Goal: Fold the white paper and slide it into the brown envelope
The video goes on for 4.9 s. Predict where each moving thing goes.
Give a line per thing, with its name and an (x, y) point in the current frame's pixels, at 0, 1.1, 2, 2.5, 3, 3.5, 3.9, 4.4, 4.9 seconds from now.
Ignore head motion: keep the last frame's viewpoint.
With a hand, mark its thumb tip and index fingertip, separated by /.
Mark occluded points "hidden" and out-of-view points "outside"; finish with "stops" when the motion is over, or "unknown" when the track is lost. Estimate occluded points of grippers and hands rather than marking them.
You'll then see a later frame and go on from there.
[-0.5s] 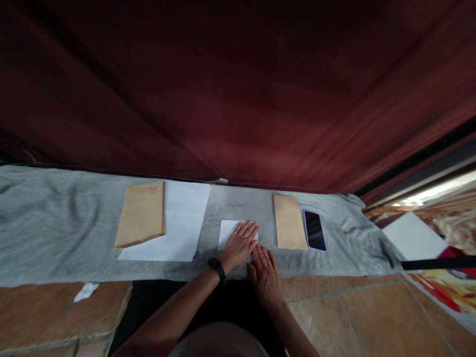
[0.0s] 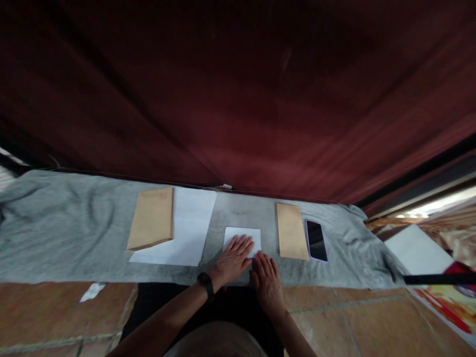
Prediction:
folded white paper: (242, 243) (248, 229) (248, 241) (245, 245) stops
left hand: (250, 260)/(255, 246) (234, 239)/(236, 234) (249, 254)/(253, 239) (239, 253)/(245, 236) (233, 250)/(233, 233) (244, 272)/(239, 248) (238, 268)/(236, 248) (237, 267)/(234, 248) (245, 272)/(243, 251)
right hand: (255, 274)/(254, 257) (256, 234)/(249, 231) (265, 251)/(264, 249) (244, 251)/(245, 235) (250, 248)/(256, 232) (247, 248)/(251, 232) (244, 251)/(245, 235) (249, 252)/(257, 235) (251, 250)/(256, 234)

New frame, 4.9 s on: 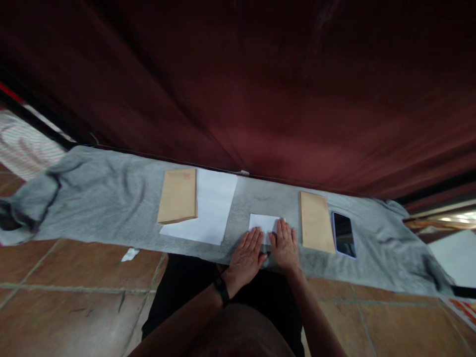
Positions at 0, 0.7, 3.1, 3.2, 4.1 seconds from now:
brown envelope: (178, 194) (178, 194) (178, 196) (182, 198) (222, 221)
left hand: (266, 256)/(264, 236) (263, 240)/(264, 224) (177, 208)/(173, 204) unknown
right hand: (272, 236)/(278, 221) (270, 238)/(276, 223) (264, 233)/(268, 219) (265, 233)/(268, 219) (251, 231)/(248, 229)

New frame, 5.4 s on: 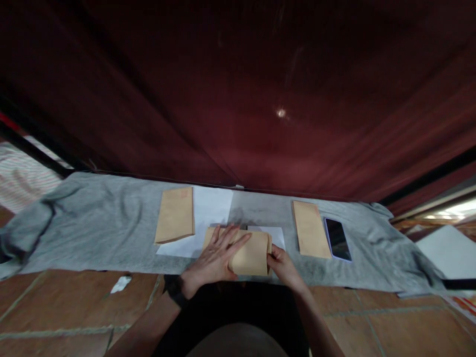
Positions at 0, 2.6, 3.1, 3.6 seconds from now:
brown envelope: (237, 252) (250, 271) (245, 264) (233, 251)
left hand: (237, 274)/(248, 236) (234, 283)/(256, 256) (232, 271)/(252, 249) (232, 263)/(250, 240)
right hand: (260, 255)/(255, 252) (232, 275)/(230, 252) (254, 255)/(253, 245) (253, 257)/(248, 247)

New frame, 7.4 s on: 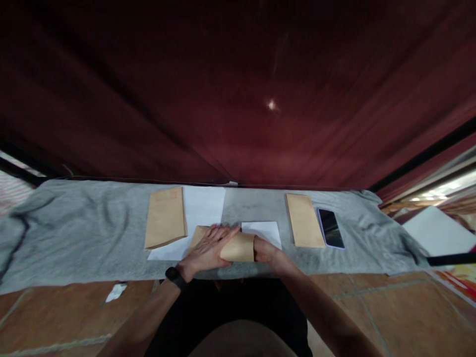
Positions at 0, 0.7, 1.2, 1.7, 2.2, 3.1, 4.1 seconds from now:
folded white paper: (261, 234) (261, 236) (265, 236) (270, 236) (278, 233) (272, 239) (261, 233)
brown envelope: (222, 245) (222, 240) (223, 243) (222, 240) (221, 240) (222, 240) (231, 239)
left hand: (229, 263)/(237, 229) (233, 257)/(235, 224) (233, 260)/(237, 227) (233, 256)/(234, 224) (232, 256)/(232, 223) (232, 256)/(232, 223) (239, 257)/(244, 225)
right hand: (235, 233)/(230, 235) (273, 237)/(278, 228) unknown

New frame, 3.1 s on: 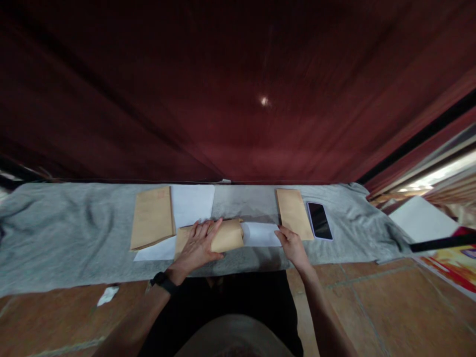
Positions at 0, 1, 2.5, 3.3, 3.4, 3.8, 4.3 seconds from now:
folded white paper: (261, 234) (250, 229) hidden hidden hidden hidden hidden
brown envelope: (210, 238) (219, 236) (238, 218) (243, 219) (242, 221) stops
left hand: (221, 253)/(221, 220) (229, 254)/(231, 222) (246, 238)/(242, 237) (237, 235)/(236, 230) (234, 237)/(233, 230) (230, 238)/(228, 230) (248, 208)/(251, 197)
right hand: (276, 233)/(273, 236) (247, 235)/(244, 243) (255, 235)/(257, 235) (258, 236)/(259, 240) (261, 237)/(261, 239) (257, 246)/(249, 239) (255, 246)/(249, 238)

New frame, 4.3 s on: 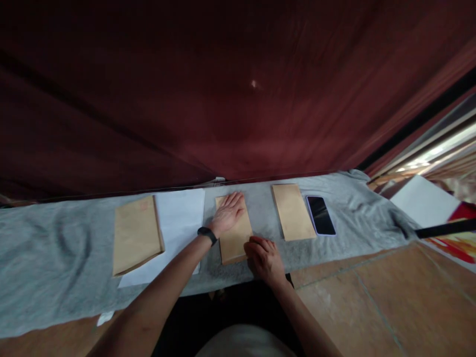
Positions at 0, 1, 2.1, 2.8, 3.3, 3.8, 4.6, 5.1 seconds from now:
left hand: (243, 211)/(246, 198) (250, 236)/(254, 221) (252, 282)/(251, 260) (253, 283)/(254, 255) (252, 278)/(251, 257) (243, 272)/(246, 258) (248, 264)/(250, 251) (232, 261)/(237, 254)
right hand: (254, 253)/(247, 246) (260, 251)/(251, 243) (233, 254)/(222, 246) (226, 213)/(221, 202) (238, 245)/(227, 234) (249, 265)/(240, 249) (257, 262)/(249, 252) (256, 256)/(250, 253)

